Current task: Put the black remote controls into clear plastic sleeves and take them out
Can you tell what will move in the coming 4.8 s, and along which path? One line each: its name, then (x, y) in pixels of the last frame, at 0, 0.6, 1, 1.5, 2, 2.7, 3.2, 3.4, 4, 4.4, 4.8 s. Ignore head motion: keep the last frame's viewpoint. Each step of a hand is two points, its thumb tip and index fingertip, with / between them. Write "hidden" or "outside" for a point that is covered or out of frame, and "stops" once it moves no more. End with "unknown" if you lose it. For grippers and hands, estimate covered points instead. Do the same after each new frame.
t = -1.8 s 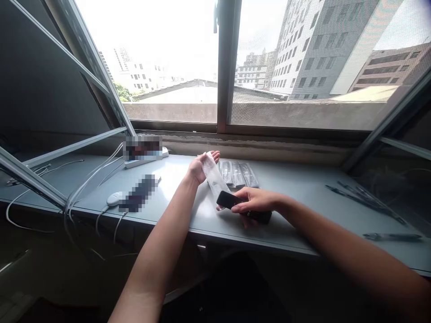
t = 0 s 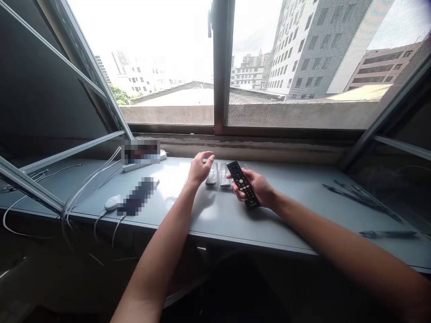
black remote control: (242, 185) (237, 176) (238, 173) (238, 174) (237, 173) (233, 166) (238, 180) (238, 175) (237, 169) stops
left hand: (213, 157)/(215, 155) (225, 158)/(227, 159) (230, 163)/(236, 162) (233, 168)/(238, 163) (229, 163)/(235, 159) (228, 163)/(234, 163) (231, 186)/(237, 177) (232, 180)/(239, 175) (229, 165)/(233, 161) (227, 162)/(231, 159) (227, 162)/(231, 159)
right hand: (240, 169)/(228, 176) (239, 170)/(227, 177) (241, 167)/(233, 173) (236, 171)/(233, 172) (241, 166)/(232, 173) (231, 180)/(232, 169) (230, 181)/(231, 177) (231, 180)/(232, 174) (242, 166)/(236, 174) (238, 170)/(237, 169) (245, 165)/(237, 167)

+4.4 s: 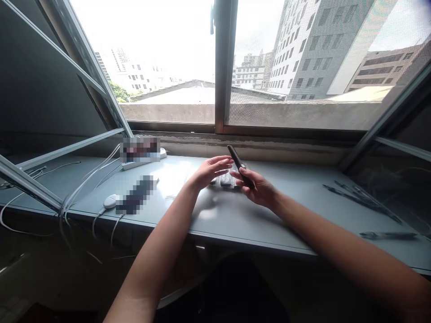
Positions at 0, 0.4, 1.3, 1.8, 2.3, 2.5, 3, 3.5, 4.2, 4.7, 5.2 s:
black remote control: (241, 168) (241, 168) (242, 168) (238, 167) (235, 163) (237, 164) (238, 164) (264, 168) (258, 175) stops
left hand: (228, 161)/(231, 158) (228, 161)/(232, 158) (230, 167)/(235, 162) (231, 168)/(236, 161) (231, 167)/(236, 159) (233, 172)/(238, 163) (231, 167)/(236, 161) (216, 152)/(212, 149) (219, 162)/(219, 160) (220, 163)/(222, 162) (221, 164)/(223, 163)
right hand: (239, 169)/(238, 169) (246, 164)/(238, 167) (234, 177)/(236, 167) (233, 178)/(235, 168) (235, 174)/(233, 167) (236, 175)/(235, 166) (236, 172)/(237, 167) (259, 156)/(258, 160) (255, 169)/(255, 168) (248, 192)/(244, 174) (248, 188)/(254, 186)

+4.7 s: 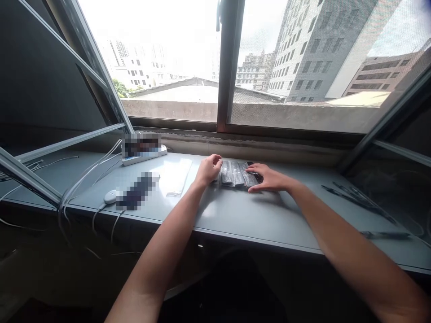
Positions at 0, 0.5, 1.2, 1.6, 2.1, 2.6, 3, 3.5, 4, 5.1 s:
black remote control: (249, 176) (248, 175) (249, 163) (227, 164) (236, 174) (237, 178) (238, 180) (236, 179) (238, 179) (240, 181)
clear plastic sleeve: (249, 177) (248, 176) (250, 168) (227, 165) (237, 180) (239, 183) (240, 185) (239, 182) (238, 181) (236, 176)
left hand: (221, 161)/(223, 160) (222, 162)/(224, 161) (226, 153)/(228, 156) (228, 156)/(226, 156) (232, 158)/(232, 158) (229, 155)/(232, 159) (231, 156)/(233, 161) (228, 156)/(229, 161) (227, 152)/(224, 168) (230, 154)/(224, 169)
right hand: (249, 191)/(245, 173) (249, 187)/(255, 185) (252, 164)/(255, 166) (236, 182)/(240, 180) (233, 180)/(231, 181) (230, 182)/(230, 186) (230, 182)/(230, 185) (233, 178)/(233, 184) stops

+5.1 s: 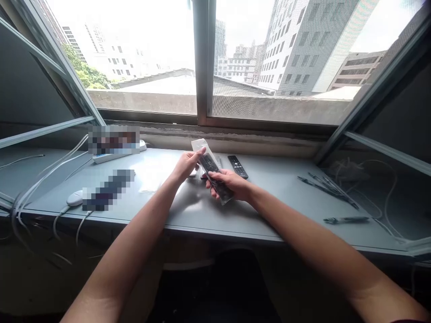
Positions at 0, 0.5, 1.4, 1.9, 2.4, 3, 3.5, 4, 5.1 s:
black remote control: (215, 177) (218, 180) (217, 179) (219, 178) (221, 179) (221, 180) (222, 183) (228, 199) (232, 161)
clear plastic sleeve: (211, 171) (212, 168) (198, 160) (184, 152) (181, 148) (183, 147) (181, 150) (192, 155) (155, 174)
left hand: (205, 149)/(201, 165) (209, 153)/(204, 169) (197, 144)/(198, 152) (178, 141)/(182, 145) (177, 140)/(183, 142) (179, 142)/(187, 143) (178, 140)/(186, 146) (190, 145)/(192, 148) (166, 161)/(156, 160)
right hand: (208, 174)/(208, 177) (208, 174)/(209, 176) (208, 173)/(207, 178) (210, 174)/(209, 180) (212, 174)/(210, 180) (211, 174)/(211, 183) (216, 183)/(207, 193) (226, 201)/(218, 213) (227, 151)/(220, 158)

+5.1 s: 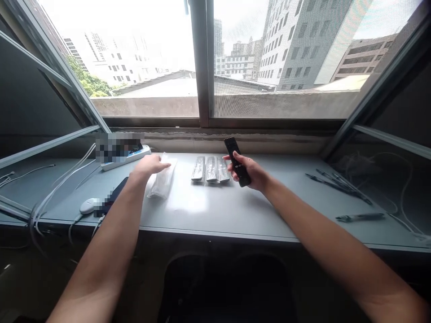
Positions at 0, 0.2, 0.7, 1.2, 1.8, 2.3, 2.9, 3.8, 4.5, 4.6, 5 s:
black remote control: (238, 162) (241, 161) (242, 160) (236, 156) (235, 171) (234, 174) (233, 173) stops
left hand: (172, 165)/(161, 165) (177, 159)/(167, 157) (209, 151)/(210, 150) (209, 159)/(211, 161) (211, 159)/(212, 162) (212, 159)/(213, 163) (212, 161)/(214, 164) (229, 171)/(230, 168) (219, 164)/(218, 170) (219, 164)/(218, 171) (217, 161)/(220, 163)
right hand: (233, 152)/(225, 159) (241, 147)/(229, 155) (244, 150)/(236, 152) (233, 157)/(236, 153) (233, 163)/(229, 162) (230, 170)/(230, 167) (228, 187)/(226, 170) (226, 186)/(225, 168) (223, 182)/(222, 183) (223, 181)/(222, 183) (222, 176)/(223, 177)

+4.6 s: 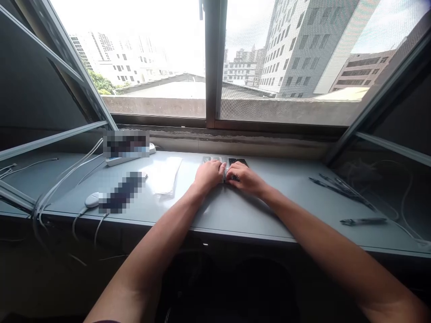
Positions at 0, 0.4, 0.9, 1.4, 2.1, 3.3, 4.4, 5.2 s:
black remote control: (224, 170) (226, 171) (226, 171) (226, 167) (227, 164) (223, 150) (225, 173) (232, 180)
clear plastic sleeve: (224, 170) (226, 171) (226, 171) (226, 168) (227, 165) (223, 153) (228, 178) (230, 176)
left hand: (225, 164)/(223, 171) (223, 161)/(225, 163) (224, 162)/(225, 168) (222, 157)/(225, 162) (227, 155)/(225, 156) (229, 154)/(215, 138) (216, 147)/(222, 152) (222, 149)/(224, 159)
right hand: (229, 181)/(227, 183) (228, 175)/(229, 176) (227, 181)/(224, 184) (227, 171)/(231, 170) (231, 167)/(232, 166) (225, 168)/(224, 165) (221, 178)/(224, 181) (221, 176)/(223, 177)

